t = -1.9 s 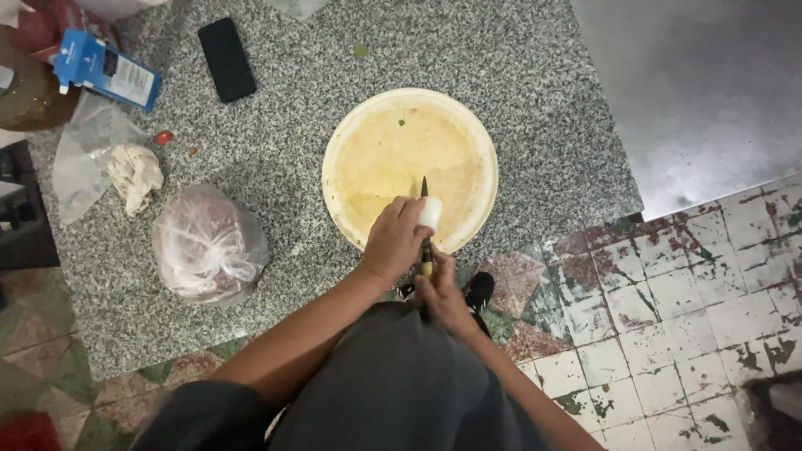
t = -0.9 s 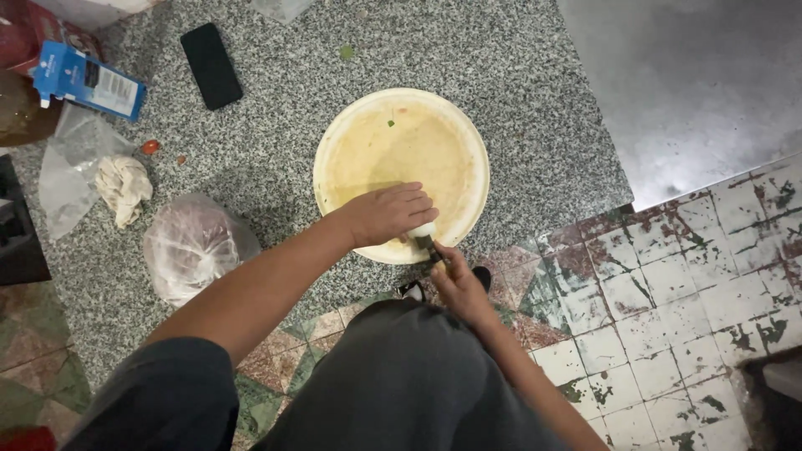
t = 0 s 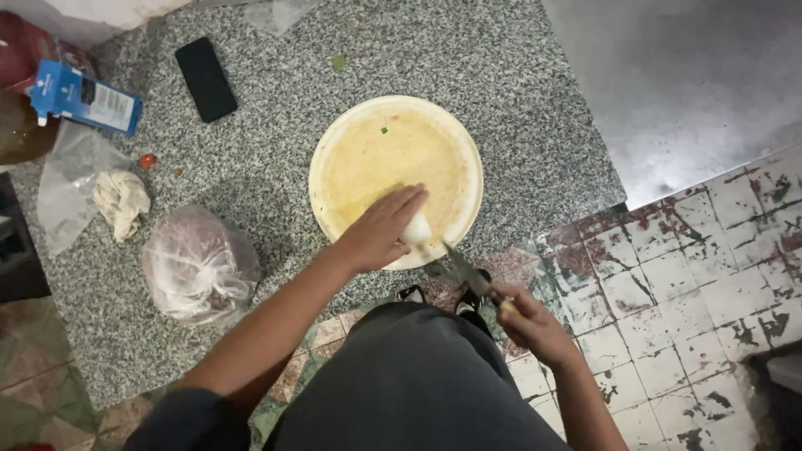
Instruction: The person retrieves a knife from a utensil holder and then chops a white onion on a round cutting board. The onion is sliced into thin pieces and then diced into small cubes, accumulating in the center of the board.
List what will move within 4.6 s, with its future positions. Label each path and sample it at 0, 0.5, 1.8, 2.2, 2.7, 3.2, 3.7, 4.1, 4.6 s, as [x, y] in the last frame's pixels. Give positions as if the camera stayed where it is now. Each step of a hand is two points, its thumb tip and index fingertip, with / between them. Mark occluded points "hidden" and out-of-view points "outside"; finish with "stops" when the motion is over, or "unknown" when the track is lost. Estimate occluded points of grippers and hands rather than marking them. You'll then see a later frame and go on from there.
kitchen knife with yellowish handle: [480, 283] [446, 232] [427, 232] [427, 254] [433, 275] [525, 297] [478, 243] [431, 189] [438, 194]
peeled white onion: [415, 229] [415, 223] [414, 221] [411, 221] [411, 225] [416, 227] [380, 193] stops
left hand: [411, 256]/[427, 199] [418, 241]/[412, 209] [417, 234]/[413, 210] [417, 234]/[404, 218] [419, 236]/[402, 212] [420, 245]/[421, 205] [386, 224]/[380, 156] [390, 216]/[390, 179] [387, 217]/[390, 182]
right hand: [503, 313]/[491, 292] [461, 251]/[451, 232] [435, 254]/[432, 233] [437, 278]/[435, 257] [442, 301]/[441, 277] [538, 329]/[538, 312] [497, 272]/[494, 249] [456, 207]/[428, 185] [461, 205]/[430, 184]

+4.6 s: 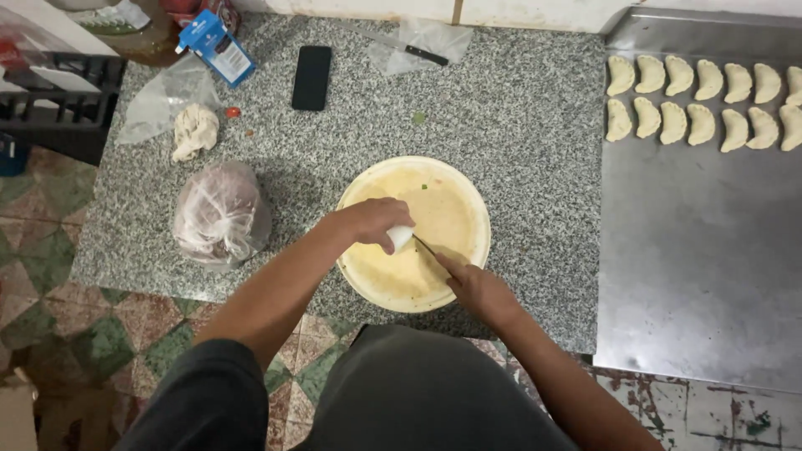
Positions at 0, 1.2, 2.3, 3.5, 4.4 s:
kitchen knife with yellowish handle: [439, 261] [437, 265] [434, 264] [417, 264] [428, 283]
right hand: [452, 280]/[437, 249] [451, 292]/[436, 261] [455, 298]/[443, 266] [436, 296]/[421, 259] [440, 311]/[425, 277]

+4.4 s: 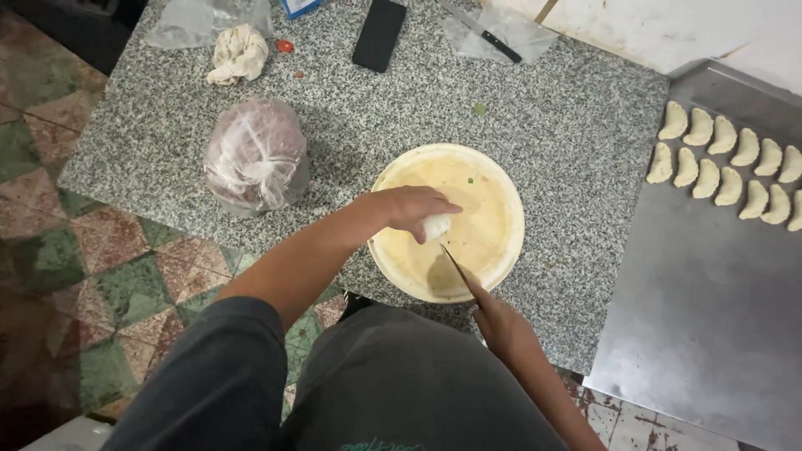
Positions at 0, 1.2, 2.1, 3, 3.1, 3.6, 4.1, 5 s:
kitchen knife with yellowish handle: [466, 281] [444, 263] [433, 249] [439, 265] [436, 258] [434, 258] [445, 278] [437, 266]
right hand: [473, 311]/[464, 274] [453, 298]/[451, 266] [439, 287]/[438, 253] [450, 308]/[447, 271] [445, 300]/[442, 265] [439, 297]/[437, 262] [454, 320]/[452, 285] [441, 295]/[439, 267]

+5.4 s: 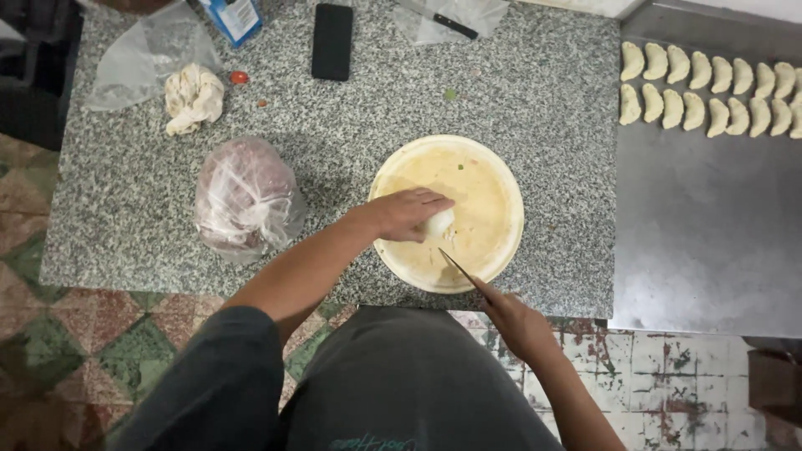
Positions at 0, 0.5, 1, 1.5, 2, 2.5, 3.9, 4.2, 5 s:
kitchen knife with yellowish handle: [471, 278] [472, 262] [459, 242] [453, 246] [457, 239] [451, 235] [457, 240] [454, 240] [450, 245]
left hand: [418, 246]/[446, 206] [444, 246]/[440, 195] [442, 241]/[438, 199] [444, 239]/[441, 198] [442, 238]/[440, 197] stops
right hand: [485, 310]/[475, 279] [469, 292]/[477, 258] [455, 271]/[460, 241] [451, 272]/[454, 247] [453, 271]/[460, 240] [448, 263]/[451, 240] [456, 276]/[459, 245] [449, 274]/[454, 243] [448, 273]/[448, 248]

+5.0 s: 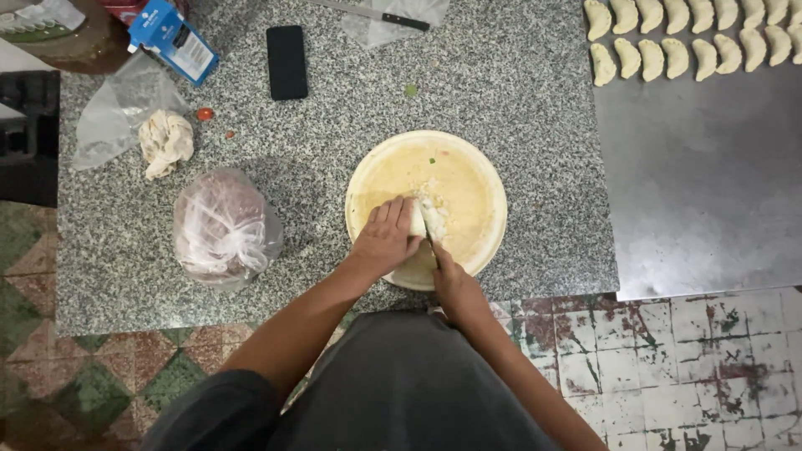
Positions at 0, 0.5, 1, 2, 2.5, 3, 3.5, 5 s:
kitchen knife with yellowish handle: [431, 244] [429, 240] [426, 241] [424, 237] [425, 243] [427, 248] [424, 238] [420, 232]

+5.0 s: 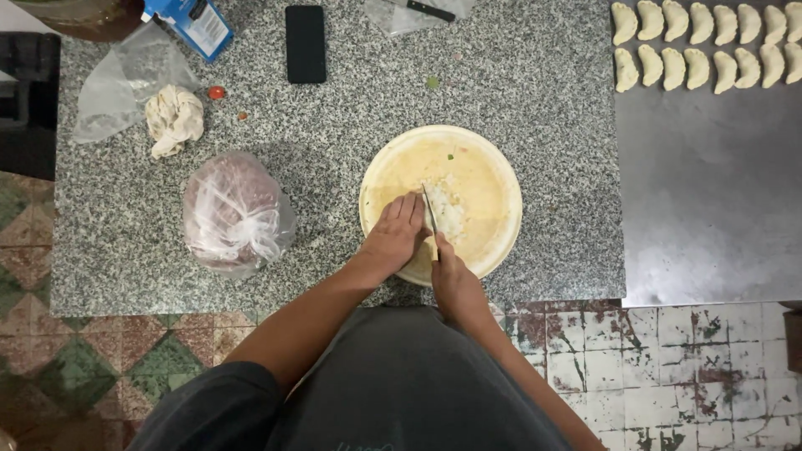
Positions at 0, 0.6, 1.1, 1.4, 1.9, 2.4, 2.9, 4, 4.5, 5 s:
kitchen knife with yellowish handle: [435, 229] [434, 235] [441, 241] [436, 238] [433, 228] [436, 246] [432, 236] [434, 242] [449, 245] [459, 232]
right hand: [435, 265]/[439, 234] [434, 268]/[436, 236] [442, 278]/[444, 246] [439, 279]/[442, 242] [432, 268]/[431, 237] [439, 280]/[440, 252] [433, 277]/[437, 242] [432, 281]/[436, 250] [457, 273]/[452, 248] [466, 265]/[458, 235]

